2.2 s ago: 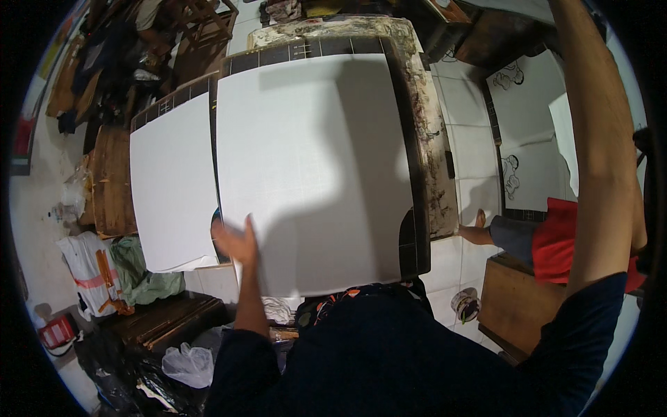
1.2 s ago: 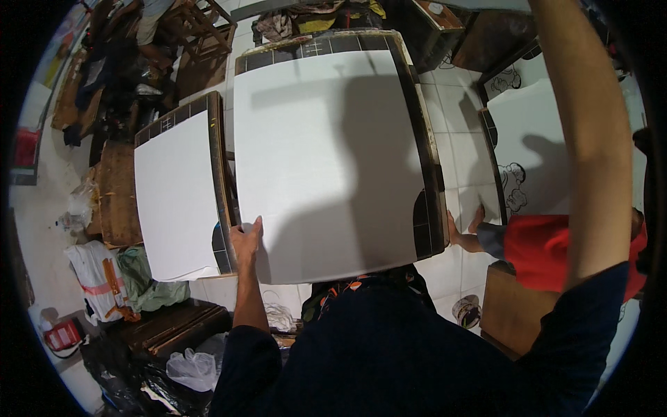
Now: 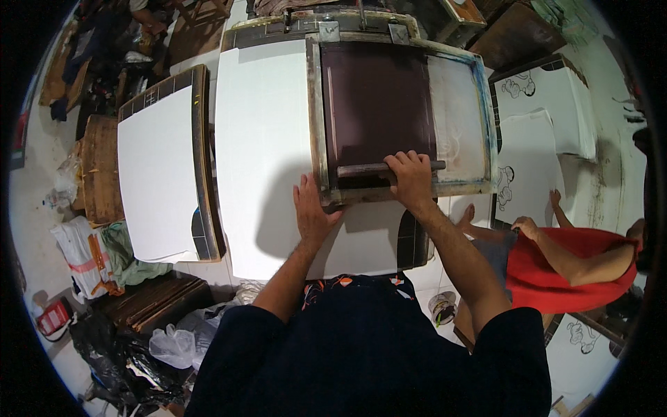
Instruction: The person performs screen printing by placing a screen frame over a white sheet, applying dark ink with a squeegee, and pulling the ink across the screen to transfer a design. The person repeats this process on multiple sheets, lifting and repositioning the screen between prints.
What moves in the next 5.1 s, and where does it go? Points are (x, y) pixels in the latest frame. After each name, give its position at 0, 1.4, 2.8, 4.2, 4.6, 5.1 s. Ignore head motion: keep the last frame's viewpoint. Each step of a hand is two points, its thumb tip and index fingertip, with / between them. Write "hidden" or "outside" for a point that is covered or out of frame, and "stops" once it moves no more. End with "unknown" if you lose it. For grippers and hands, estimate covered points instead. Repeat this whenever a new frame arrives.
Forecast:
ink-stained squeegee: (390, 169) (383, 159) (406, 146) (380, 67) (379, 112) (386, 176)
right hand: (391, 175)/(387, 158) (387, 154)/(378, 145) (403, 146)/(403, 136) (382, 79)/(376, 63) (384, 122)/(377, 100) (391, 180)/(387, 165)

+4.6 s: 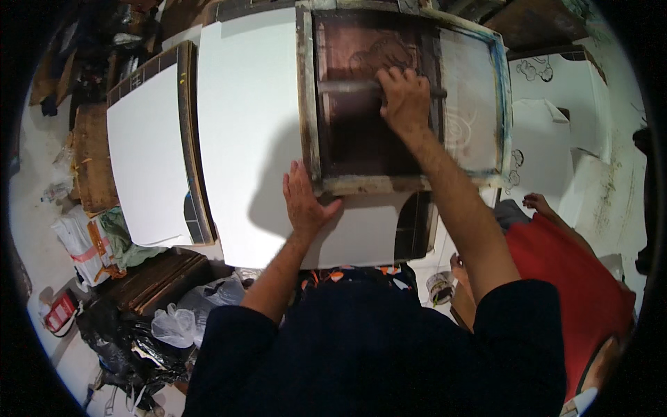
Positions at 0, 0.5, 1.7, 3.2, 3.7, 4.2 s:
wooden screen printing frame: (404, 99) (409, 106) (403, 96) outside outside hidden
ink-stained squeegee: (381, 90) (387, 164) (393, 138) hidden hidden hidden
left hand: (339, 198)/(302, 163) (333, 188)/(299, 156) (327, 198)/(297, 164) (114, 403)/(128, 372) (101, 295)/(99, 263) (214, 211)/(204, 189)
right hand: (387, 101)/(380, 77) (392, 168)/(387, 152) (401, 155)/(393, 132) unknown

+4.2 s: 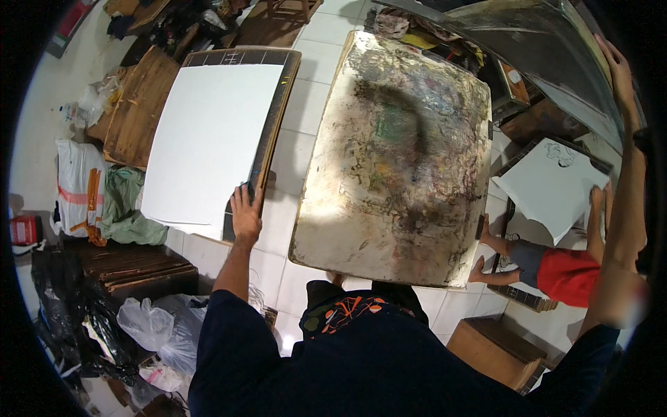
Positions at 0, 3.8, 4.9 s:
wooden screen printing frame: hidden (535, 38) (524, 165)
board with white sheet: (217, 141) (391, 157) (382, 176)
left hand: (256, 216)/(258, 190) (446, 97)/(439, 74) (422, 153)/(440, 150)

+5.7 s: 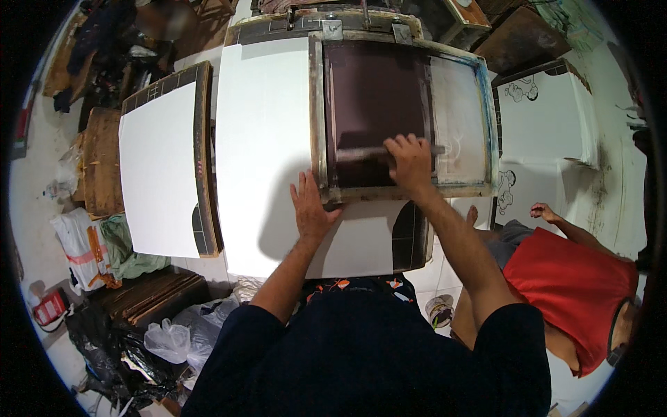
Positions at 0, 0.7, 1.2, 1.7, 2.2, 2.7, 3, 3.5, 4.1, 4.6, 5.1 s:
wooden screen printing frame: (402, 117) (400, 114) (399, 118) (404, 117) (405, 120) (401, 115) (400, 114) (423, 107) outside outside outside
ink-stained squeegee: (391, 152) (383, 81) (380, 58) (386, 179) (393, 158) (386, 63) (385, 75) (414, 161) hidden hidden hidden
board with white sheet: (169, 167) (169, 167) (169, 167) (169, 167) (169, 167) (169, 167) (169, 167) (169, 167) (169, 167) (162, 172) (197, 158)
left hand: (342, 207)/(310, 173) (342, 218)/(306, 182) (344, 214)/(308, 179) (340, 203)/(309, 171) (336, 204)/(306, 171) (338, 207)/(307, 175) (341, 207)/(307, 176) (352, 185)/(290, 133) (219, 226)/(204, 211) (213, 226)/(209, 206) (286, 173)/(288, 140)
right hand: (390, 158)/(388, 144) (386, 82)/(379, 74) (382, 70)/(375, 52) (387, 197)/(385, 177) (395, 167)/(391, 149) (387, 73)/(382, 54) (391, 89)/(386, 68) (410, 164)/(433, 143) unknown

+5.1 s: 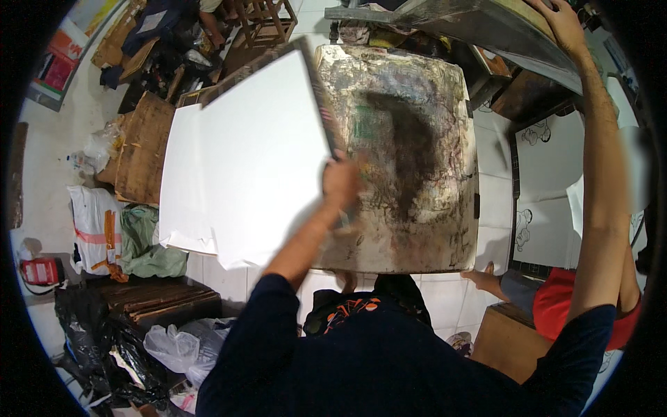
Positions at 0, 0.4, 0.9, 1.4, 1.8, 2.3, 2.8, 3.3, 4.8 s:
wooden screen printing frame: (490, 29) (499, 33) (508, 41) (506, 37) (513, 94) (456, 146) (452, 143) (449, 138) (456, 144)
ink-stained squeegee: hidden hidden hidden hidden (495, 71) (443, 179) (443, 148) (437, 116) (443, 185)
board with white sheet: (266, 156) (354, 186) (377, 177) (377, 172) stops
left hand: (354, 182)/(362, 152) (308, 218)/(284, 207) (305, 214)/(273, 210) (301, 206)/(273, 208) (401, 134)/(405, 115) (396, 206)/(373, 186) (395, 227)/(376, 187) (399, 229)/(376, 190) (395, 210)/(375, 179)
right hand: outside/(542, 9) outside outside outside (501, 81)/(524, 72) (438, 184)/(442, 172) (440, 154)/(442, 142) (437, 115)/(434, 104) (445, 191)/(443, 174)

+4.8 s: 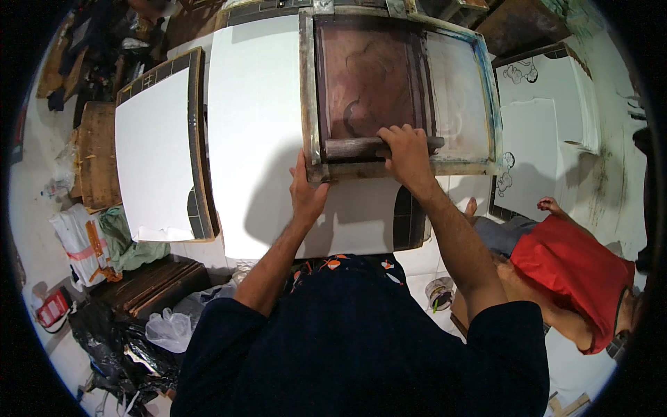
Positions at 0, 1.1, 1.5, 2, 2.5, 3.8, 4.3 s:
wooden screen printing frame: (399, 94) (403, 75) outside outside outside outside (407, 96)
ink-stained squeegee: (384, 146) (413, 144) outside hidden hidden hidden (391, 147)
board with white sheet: (164, 151) (164, 151) (164, 151) (159, 154) (267, 159) (320, 127) (313, 144)
left hand: (329, 179)/(299, 148) (349, 164)/(289, 113) (212, 158)/(196, 152) (215, 195)/(212, 165) (332, 214)/(328, 191) (236, 180)/(210, 186) (295, 155)/(323, 150)
right hand: (387, 153)/(381, 133) (408, 148)/(423, 126) unknown

